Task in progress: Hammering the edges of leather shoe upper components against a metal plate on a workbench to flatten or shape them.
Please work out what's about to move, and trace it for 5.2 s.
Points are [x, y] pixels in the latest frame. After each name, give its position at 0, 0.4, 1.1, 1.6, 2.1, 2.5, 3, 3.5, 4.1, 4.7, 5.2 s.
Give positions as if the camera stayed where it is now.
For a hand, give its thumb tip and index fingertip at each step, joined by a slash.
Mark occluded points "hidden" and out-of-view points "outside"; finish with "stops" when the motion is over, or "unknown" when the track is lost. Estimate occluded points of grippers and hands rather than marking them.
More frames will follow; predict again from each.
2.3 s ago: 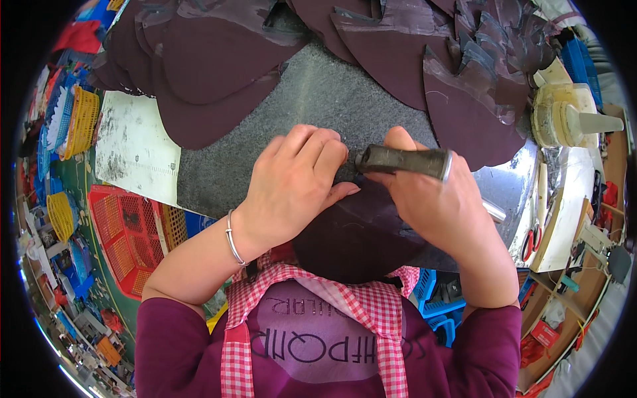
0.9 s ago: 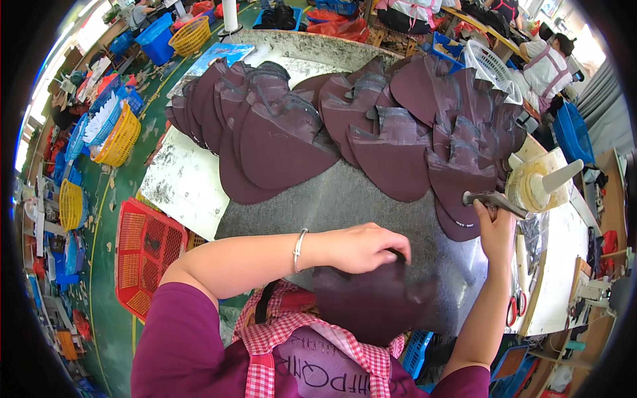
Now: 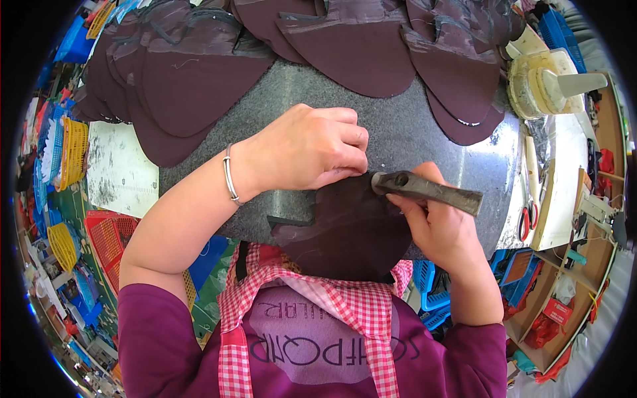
metal hammer: [426, 191] [425, 183] [412, 172] [398, 170] [374, 186] [415, 162] [406, 166] [403, 163] [391, 155] [489, 84] [484, 80]
maroon leather shoe upper: [348, 229] [347, 229] [343, 230] [341, 228] [336, 234] [326, 225] [325, 222] [326, 223] [331, 223] [158, 80] [158, 80]
maroon leather shoe upper: [350, 52] [350, 52] [350, 52] [350, 52] [350, 52] [350, 52] [350, 52] [350, 52] [350, 52] [350, 52] [397, 210]
left hand: [349, 174]/[354, 167] [349, 175]/[355, 167] [331, 180]/[336, 170] [324, 192]/[329, 182] [313, 198]/[316, 190] [338, 159]/[340, 152] [327, 168]/[332, 160] [326, 176]/[331, 162] [329, 182]/[326, 166] outside [420, 150]/[431, 150]
right hand: [395, 193]/[411, 188] [391, 187]/[405, 182] [380, 178]/[393, 172] [367, 175]/[384, 166] [350, 182]/[363, 170] [381, 175]/[395, 165] [372, 173]/[390, 164] [368, 172]/[387, 163] [366, 167]/[381, 154] [461, 83]/[469, 83] [461, 83]/[471, 79]

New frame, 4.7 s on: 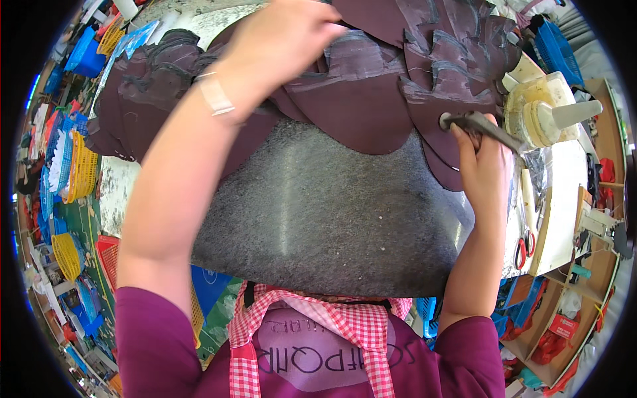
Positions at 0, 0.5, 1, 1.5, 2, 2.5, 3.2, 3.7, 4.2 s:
metal hammer: [482, 128] [478, 122] [416, 228] [419, 221] [406, 219] [391, 214] [373, 216] [410, 217] [403, 214]
maroon leather shoe upper: [355, 104] [392, 262] [346, 262] [348, 262] [344, 263] [341, 264] [338, 271] [331, 267] [333, 266]
left hand: [333, 32]/[326, 16] [407, 221]/[419, 214] [351, 204]/[352, 196] [346, 208]/[348, 203] [337, 211]/[340, 203] [328, 220]/[332, 208] [315, 232]/[320, 224] [342, 210]/[348, 203] [331, 215]/[335, 206]
right hand: [455, 130]/[463, 128] [456, 127]/[465, 121] [385, 230]/[400, 224] [387, 224]/[403, 221] [379, 216]/[392, 213] [365, 215]/[379, 207] [350, 220]/[361, 211] [381, 224]/[395, 217] [375, 221]/[391, 213]

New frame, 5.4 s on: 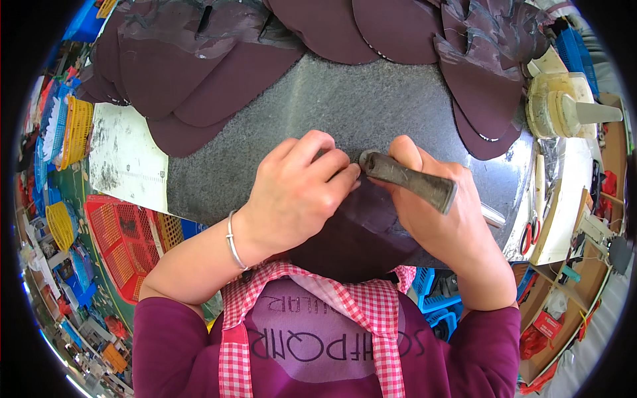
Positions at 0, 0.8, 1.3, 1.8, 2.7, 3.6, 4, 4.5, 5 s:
metal hammer: [408, 179] [520, 107] [542, 84] [528, 155] [450, 204] [440, 191] [422, 188] [408, 185] [399, 181]
maroon leather shoe upper: [353, 229] [229, 82] stops
maroon leather shoe upper: [483, 92] [483, 92] [477, 117] [457, 200] [366, 232] [361, 231] [358, 233] [355, 233] [354, 238]
left hand: [338, 186]/[348, 172] outside [497, 82]/[508, 79] [435, 236]/[451, 260] [370, 172]/[369, 167] [353, 178]/[358, 172] [343, 182]/[350, 171] [334, 192]/[338, 181] [326, 202]/[335, 192]
right hand: [383, 174]/[399, 167] [495, 99]/[504, 102] [514, 73]/[520, 72] [484, 182]/[489, 164] [414, 206]/[425, 199] [402, 190]/[421, 189] [391, 187]/[407, 182] [377, 185]/[397, 177] [368, 191]/[380, 179]

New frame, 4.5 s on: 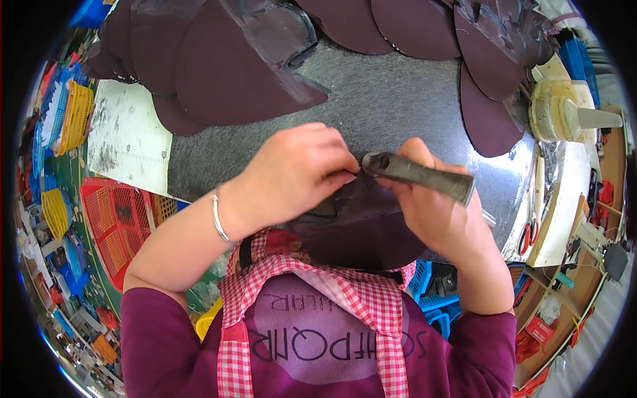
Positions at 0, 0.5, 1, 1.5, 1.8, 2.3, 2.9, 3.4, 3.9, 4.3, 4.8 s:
metal hammer: [418, 175] [408, 172] [445, 170] [439, 152] [436, 152] [428, 152] [445, 157] [510, 137] [511, 130] [466, 184] [452, 180]
maroon leather shoe upper: [362, 223] [361, 227] [357, 214] [360, 215] [362, 218] [368, 221] [312, 160] [262, 70] stops
maroon leather shoe upper: [492, 58] [492, 58] [492, 58] [492, 58] [492, 58] [492, 58] [492, 58] [481, 63] [488, 190] [379, 217] [376, 219]
left hand: [342, 180]/[347, 170] [333, 191]/[343, 180] [366, 154]/[371, 147] [361, 163]/[370, 148] [356, 165]/[365, 152] [351, 182]/[366, 155] [299, 130]/[262, 111] [487, 33]/[490, 15] [528, 129]/[516, 145] [385, 150]/[384, 143] [380, 160]/[384, 150]
right hand: [387, 174]/[407, 167] [377, 180]/[390, 168] [411, 175]/[428, 168] [404, 157]/[412, 149] [403, 161]/[410, 150] [400, 160]/[418, 152] [420, 158]/[434, 149] [492, 126]/[506, 130] [498, 123]/[501, 128] [435, 186]/[446, 182] [421, 181]/[436, 177]

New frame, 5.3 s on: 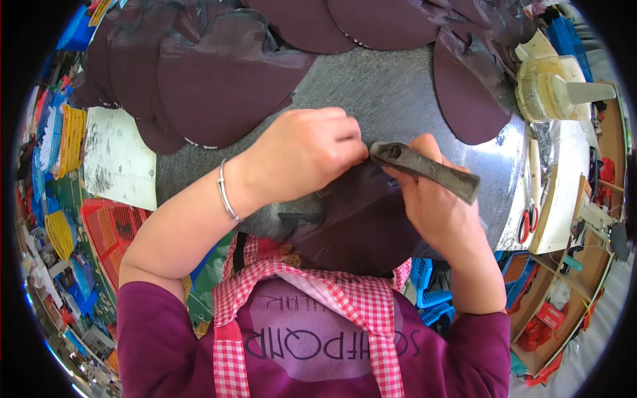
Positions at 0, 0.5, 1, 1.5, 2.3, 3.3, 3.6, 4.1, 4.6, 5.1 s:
metal hammer: [425, 168] [414, 164] [397, 165] [421, 144] [422, 155] [416, 143] [403, 147] [404, 166] [362, 227] [350, 233]
maroon leather shoe upper: [358, 221] [356, 222] [355, 226] [337, 212] [329, 215] [331, 216] [332, 217] [323, 218] [317, 214] [318, 214]
left hand: [345, 162]/[352, 155] [340, 170]/[345, 157] [330, 177]/[335, 167] [318, 146]/[322, 140] [337, 154]/[344, 145] [330, 164]/[341, 152] [324, 160]/[337, 144] [281, 148]/[282, 138] [280, 163]/[280, 147] [284, 162]/[273, 153]
right hand: [395, 165]/[409, 162] [384, 163]/[400, 158] [367, 167]/[386, 156] [388, 164]/[397, 154] [389, 164]/[401, 156] [376, 155]/[394, 144] [368, 153]/[387, 140] [367, 165]/[384, 161] [345, 219]/[350, 212] [336, 220]/[337, 215]

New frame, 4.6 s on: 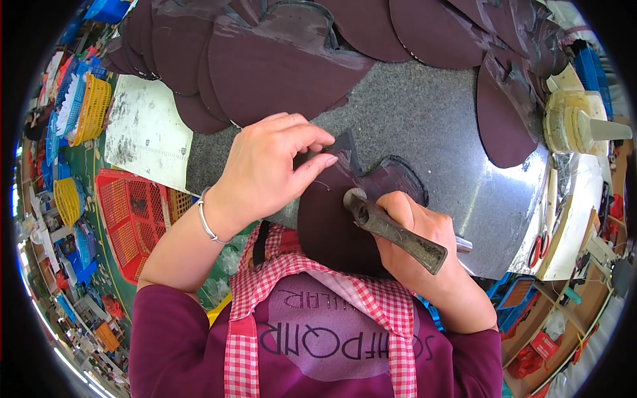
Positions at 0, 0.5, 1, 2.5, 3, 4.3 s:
metal hammer: [396, 232] [384, 237] [367, 241] [366, 241] [364, 239] [560, 219]
maroon leather shoe upper: [507, 117] [507, 117] [507, 117] [507, 117] [507, 117] [502, 167]
left hand: [323, 159]/[326, 143] [327, 159]/[318, 148] [326, 148]/[318, 145] [338, 155]/[345, 152] [343, 172]/[367, 108] [508, 128]/[514, 103]
right hand: [379, 222]/[388, 216] [371, 223]/[375, 217] [359, 236]/[362, 215] [358, 233]/[361, 214] [358, 229]/[360, 211] [535, 194]/[553, 193]

